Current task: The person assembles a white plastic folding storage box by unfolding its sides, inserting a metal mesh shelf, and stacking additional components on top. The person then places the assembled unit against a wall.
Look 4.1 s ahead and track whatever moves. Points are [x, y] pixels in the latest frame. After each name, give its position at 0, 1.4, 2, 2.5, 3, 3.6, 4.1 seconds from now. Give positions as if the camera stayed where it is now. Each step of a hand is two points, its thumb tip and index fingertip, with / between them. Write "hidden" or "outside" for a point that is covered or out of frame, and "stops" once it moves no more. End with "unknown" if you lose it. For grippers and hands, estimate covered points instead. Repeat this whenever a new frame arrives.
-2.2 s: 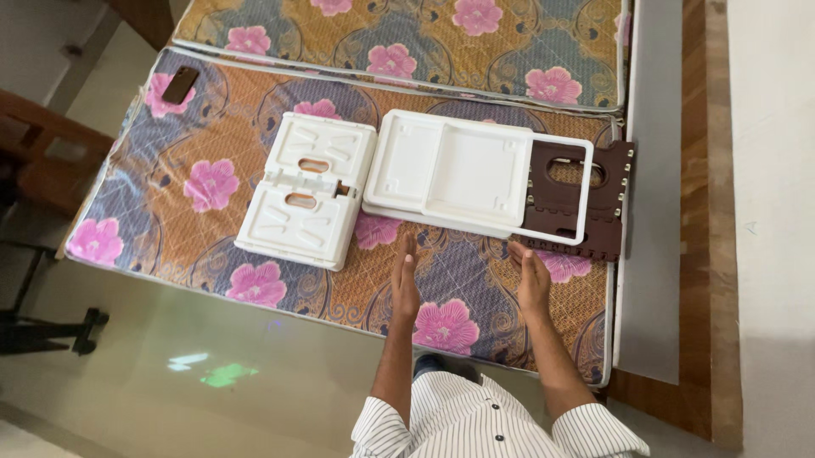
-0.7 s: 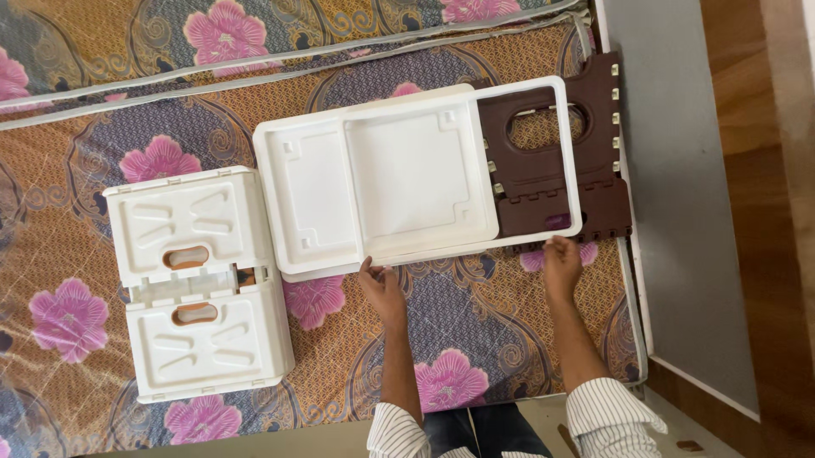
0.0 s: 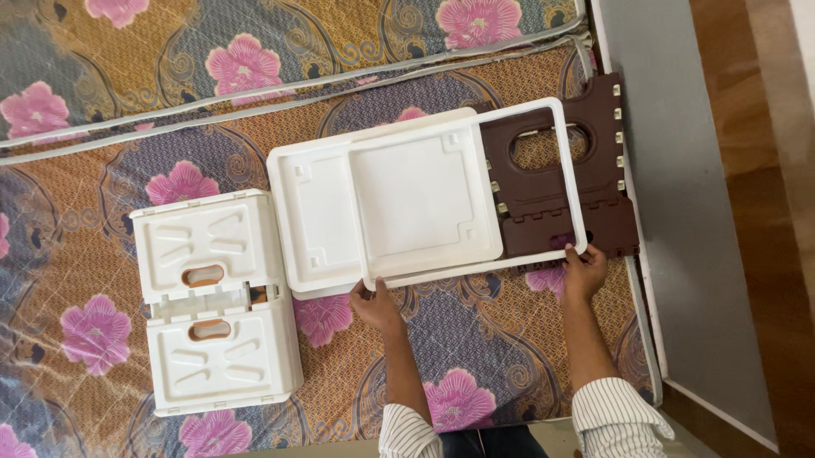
white rectangular plastic frame: [466, 192] [494, 357] [527, 413] [490, 436] outside outside outside
left hand: [378, 280]/[365, 282] [343, 429]/[314, 408] outside outside/[268, 438] [269, 449]/[248, 420] outside/[297, 430] outside
right hand: [569, 246]/[581, 245] [664, 350]/[681, 323] [705, 391]/[731, 363] [679, 457]/[711, 434] outside outside outside

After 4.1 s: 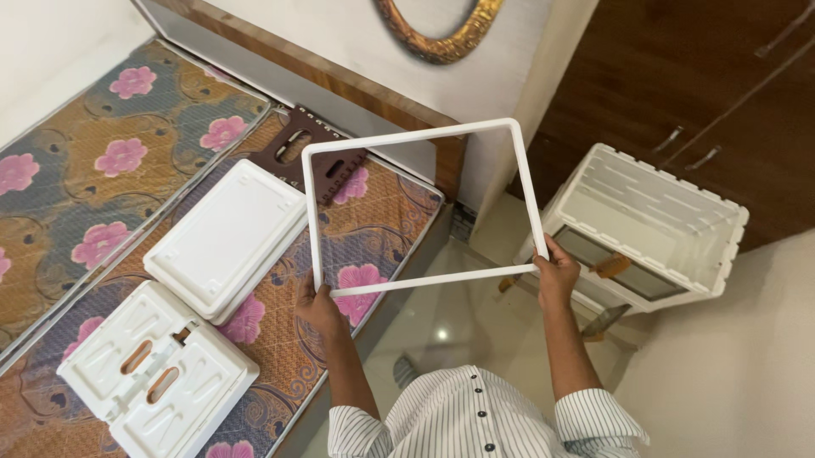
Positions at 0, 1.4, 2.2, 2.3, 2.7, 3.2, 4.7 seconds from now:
white rectangular plastic frame: [422, 206] [717, 207] [718, 163] [714, 162] [711, 146] [713, 134] [712, 135]
left hand: [327, 286]/[313, 270] [554, 234]/[550, 213] [565, 193]/[562, 176] [565, 192]/[563, 175] [580, 176]/[578, 162] [595, 159]/[593, 145] [595, 159]/[593, 145]
right hand: [535, 255]/[544, 235] [783, 320]/[807, 307] [781, 269]/[802, 262] [775, 269]/[795, 261] [767, 246]/[782, 239] [759, 232]/[775, 222] [758, 237]/[779, 226]

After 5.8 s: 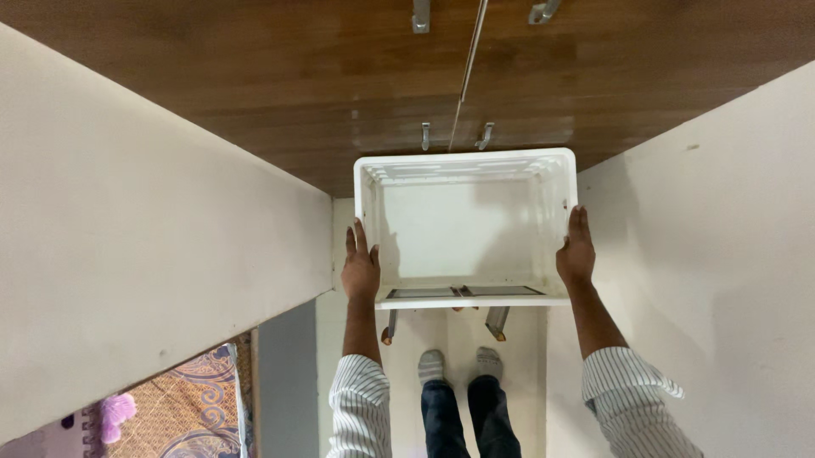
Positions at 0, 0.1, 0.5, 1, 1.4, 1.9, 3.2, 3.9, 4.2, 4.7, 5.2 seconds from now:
white rectangular plastic frame: [466, 228] [466, 227] [464, 225] [446, 227] [446, 227] [446, 227] [446, 227] [446, 227] [446, 227] [446, 227] hidden
left hand: [376, 247]/[355, 221] [376, 244]/[354, 218] [371, 250]/[351, 220] [370, 272]/[352, 253] [372, 325]/[370, 296] outside/[351, 404] outside outside outside outside outside
right hand: [571, 241]/[578, 207] [571, 240]/[576, 207] [569, 237]/[576, 202] [563, 251]/[582, 224] [588, 264]/[585, 246] [565, 317]/[536, 293] outside outside outside outside outside

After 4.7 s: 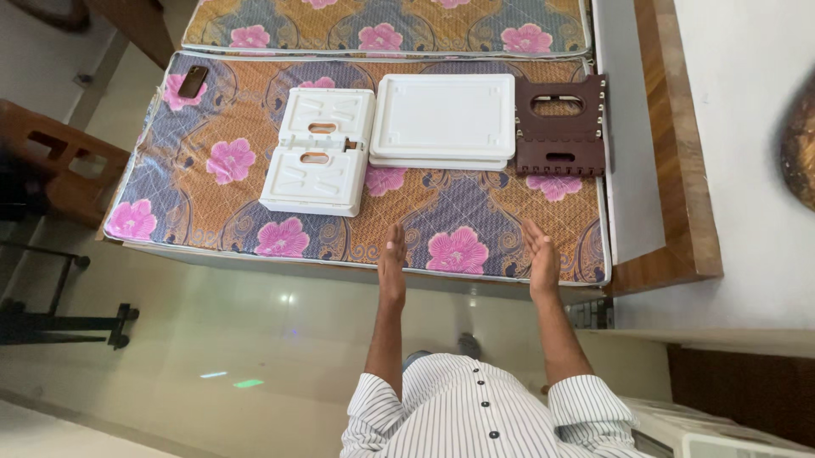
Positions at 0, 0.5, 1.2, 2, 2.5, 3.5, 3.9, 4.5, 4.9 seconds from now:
left hand: [389, 241]/[392, 223] [390, 213]/[394, 199] [376, 152]/[383, 148] [391, 145]/[396, 149] [390, 156]/[378, 154] [393, 154]/[381, 156] [385, 146]/[375, 146] [368, 153]/[358, 147] [363, 150]/[353, 142]
right hand: [549, 235]/[531, 219] [536, 204]/[519, 194] [496, 155]/[486, 150] [500, 150]/[495, 151] [512, 152]/[516, 157] [519, 158]/[524, 155] [519, 153]/[526, 149] [525, 166]/[534, 161] [536, 173]/[545, 166]

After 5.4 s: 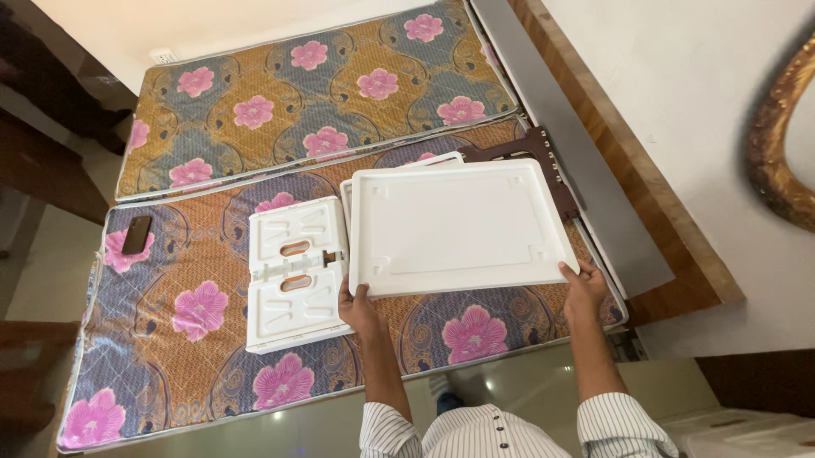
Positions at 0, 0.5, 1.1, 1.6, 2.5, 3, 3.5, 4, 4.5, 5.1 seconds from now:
white plastic lid: [456, 225] [511, 247] [546, 264] [563, 284] [703, 404] outside outside outside outside outside
left hand: [365, 284]/[349, 272] [405, 318]/[389, 300] [419, 312]/[409, 293] [424, 294]/[418, 273] [527, 331]/[530, 306] [649, 411]/[656, 381] outside/[793, 457] outside outside outside
right hand: [563, 265]/[576, 260] [630, 302]/[639, 285] [669, 347]/[684, 328] [675, 412]/[698, 401] outside outside outside outside outside outside

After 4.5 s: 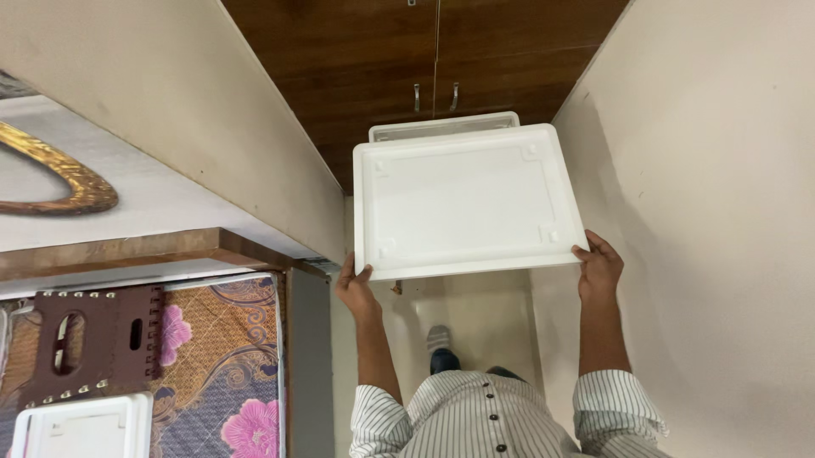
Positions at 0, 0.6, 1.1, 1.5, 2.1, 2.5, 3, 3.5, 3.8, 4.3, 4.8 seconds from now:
white plastic lid: [463, 201] [466, 182] [461, 164] [457, 151] [454, 148] [461, 154] [464, 169] [461, 174] [451, 189] [443, 188] [443, 188]
left hand: [369, 269]/[354, 252] [380, 251]/[367, 232] [387, 230]/[376, 216] [388, 218]/[376, 205] [387, 215]/[372, 202] [390, 210]/[381, 185] [388, 200]/[385, 169] [381, 209]/[379, 178] [380, 219]/[370, 194] [386, 225]/[369, 215] [371, 247]/[358, 234]
right hand: [577, 250]/[585, 233] [565, 241]/[572, 226] [547, 218]/[554, 206] [542, 207]/[547, 193] [536, 204]/[542, 188] [537, 195]/[548, 177] [528, 182]/[541, 161] [522, 187]/[535, 161] [509, 196]/[523, 171] [497, 205]/[508, 192] [491, 203]/[493, 187]

